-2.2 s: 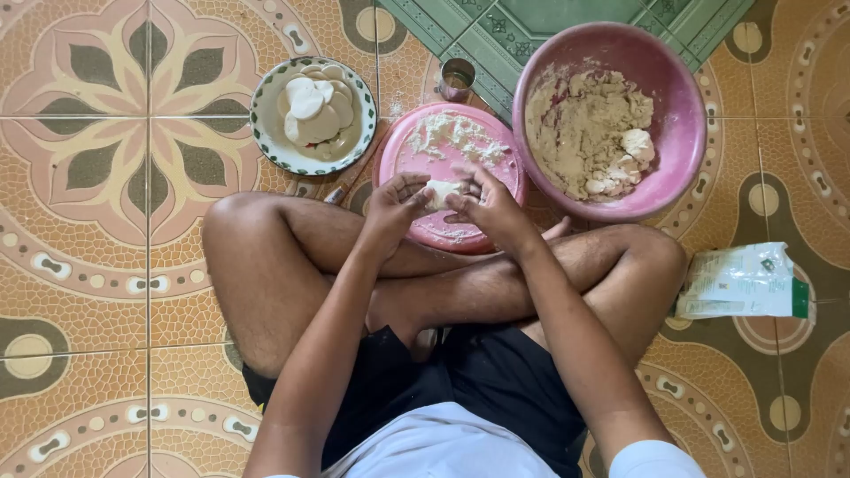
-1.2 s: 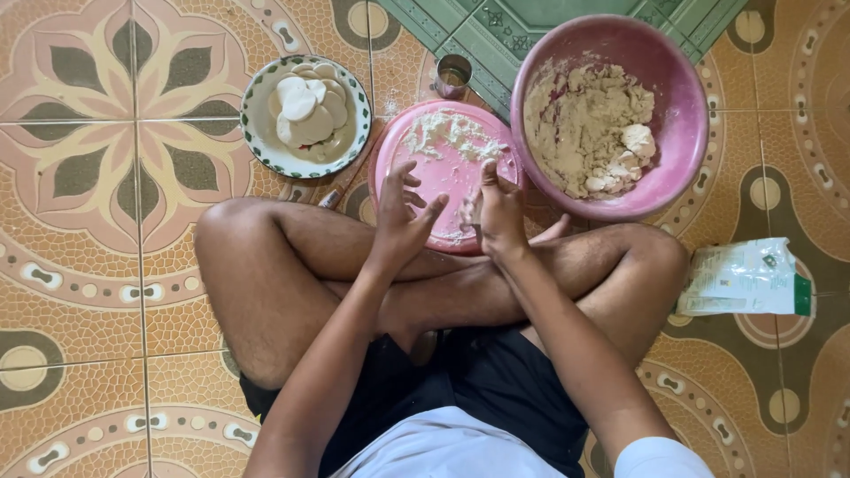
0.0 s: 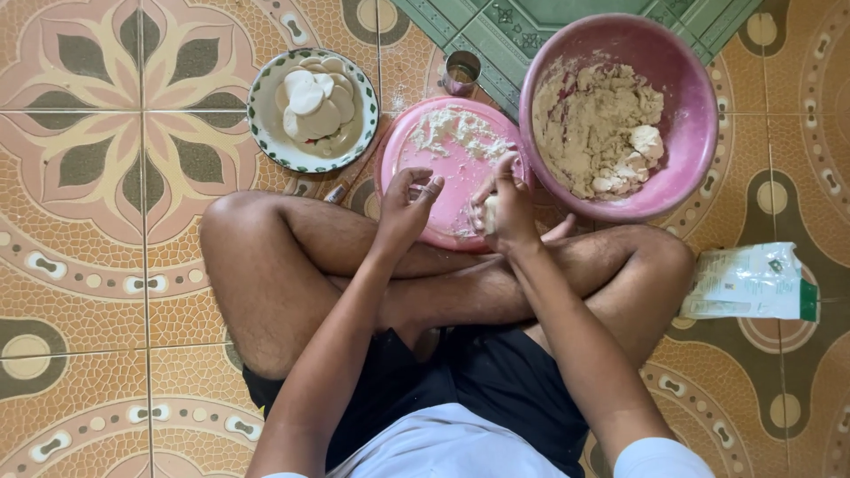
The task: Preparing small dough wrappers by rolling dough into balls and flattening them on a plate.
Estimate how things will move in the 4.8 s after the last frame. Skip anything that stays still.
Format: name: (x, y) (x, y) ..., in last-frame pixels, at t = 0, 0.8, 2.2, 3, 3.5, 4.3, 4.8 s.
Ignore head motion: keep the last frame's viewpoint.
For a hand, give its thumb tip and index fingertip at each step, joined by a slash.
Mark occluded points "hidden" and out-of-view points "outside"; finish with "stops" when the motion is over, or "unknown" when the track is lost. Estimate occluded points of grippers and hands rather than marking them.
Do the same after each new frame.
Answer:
small white dough lump: (491, 214) (484, 197) (500, 195) (498, 192) (494, 192) (493, 189) (498, 196)
right hand: (519, 148)/(483, 197) (512, 146)/(473, 173) (501, 159)/(497, 154) (540, 148)/(508, 159) (511, 148)/(490, 157) (519, 149)/(496, 163) (524, 150)/(502, 169)

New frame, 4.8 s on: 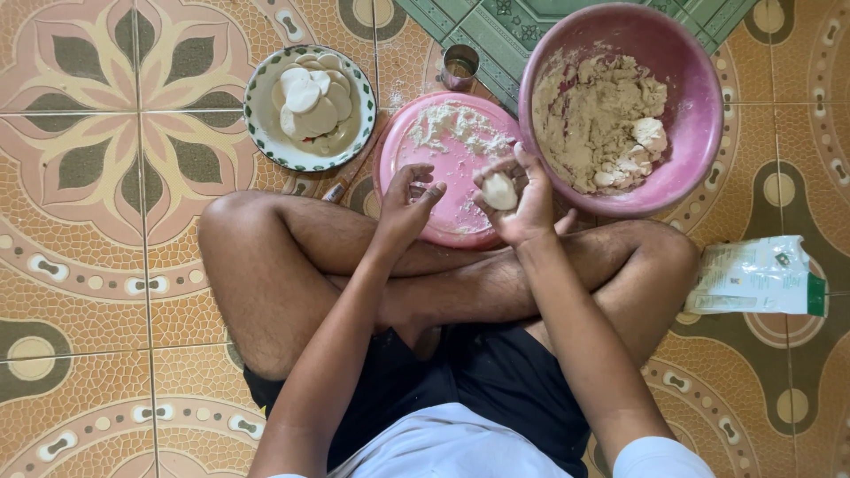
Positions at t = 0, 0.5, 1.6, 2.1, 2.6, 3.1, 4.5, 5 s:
small white dough lump: (499, 193) (504, 205) (500, 189) (502, 206) (483, 176) (504, 197) (510, 198) (498, 185)
right hand: (526, 146)/(504, 166) (522, 145)/(520, 191) (518, 141)/(499, 159) (527, 147)/(515, 194) (496, 153)/(490, 155) (529, 137)/(506, 181) (545, 135)/(521, 186) (539, 137)/(496, 157)

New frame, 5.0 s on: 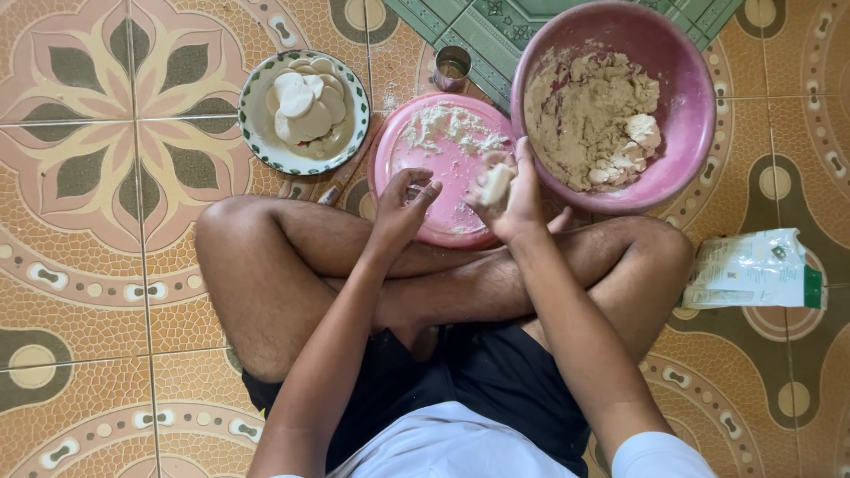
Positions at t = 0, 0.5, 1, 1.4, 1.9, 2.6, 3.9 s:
right hand: (534, 136)/(492, 157) (522, 139)/(482, 154) (514, 137)/(489, 163) (509, 139)/(484, 147) (533, 138)/(503, 187) (519, 140)/(481, 159) (498, 149)/(490, 146)

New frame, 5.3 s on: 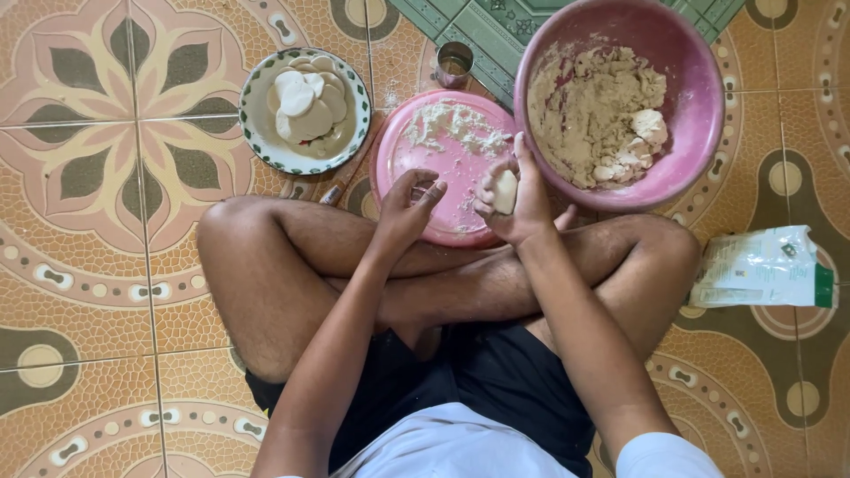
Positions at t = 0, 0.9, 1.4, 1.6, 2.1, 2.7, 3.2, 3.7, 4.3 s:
small white dough lump: (505, 191) (488, 176) (500, 195) (499, 198) (485, 183) (504, 187) (489, 184) (501, 177) (509, 191)
right hand: (529, 133)/(497, 168) (498, 151)/(486, 152) (528, 133)/(494, 176) (528, 131)/(506, 180) (497, 143)/(484, 146) (534, 131)/(504, 162) (512, 141)/(488, 152) (509, 144)/(502, 146) (546, 138)/(510, 170)

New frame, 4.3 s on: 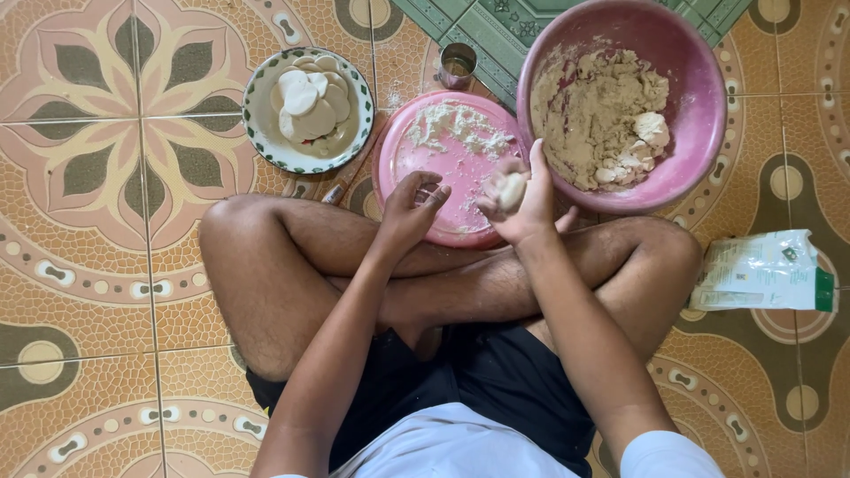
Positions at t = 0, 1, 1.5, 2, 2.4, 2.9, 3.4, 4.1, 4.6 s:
small white dough lump: (511, 191) (513, 185) (510, 204) (481, 192) (508, 199) (508, 197) (513, 199) (495, 178) (515, 207)
right hand: (548, 139)/(513, 171) (568, 141)/(514, 147) (550, 150)/(506, 172) (498, 169)/(490, 163) (539, 155)/(504, 170) (552, 155)/(515, 167) (560, 157)/(524, 173) (517, 156)/(488, 158) (558, 158)/(526, 191)

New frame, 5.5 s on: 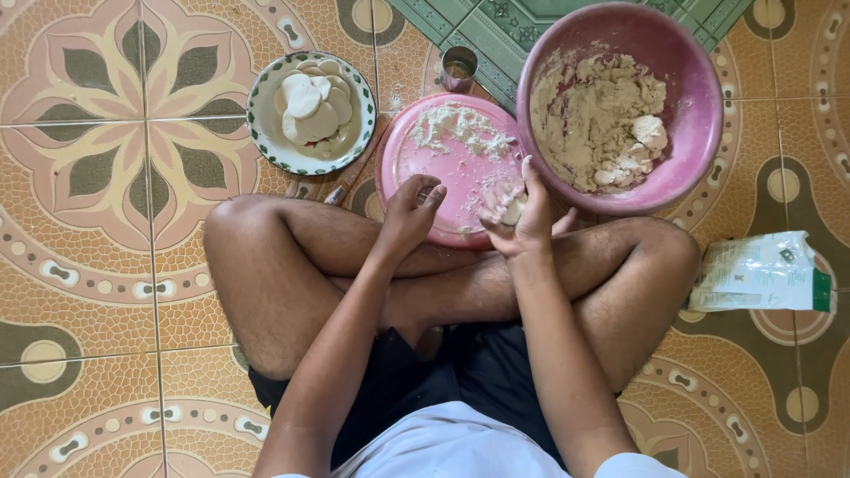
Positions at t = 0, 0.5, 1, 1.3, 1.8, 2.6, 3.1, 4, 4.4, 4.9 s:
small white dough lump: (513, 208) (493, 187) (509, 196) (506, 203) (502, 201) (510, 186) (517, 208) (507, 202) (508, 213) (514, 191)
right hand: (539, 152)/(521, 188) (535, 160)/(503, 164) (542, 156)/(503, 168) (534, 157)/(513, 185) (518, 161)/(507, 172) (538, 158)/(496, 159) (566, 161)/(529, 195) (544, 157)/(510, 174) (539, 153)/(525, 204) (541, 156)/(488, 165)

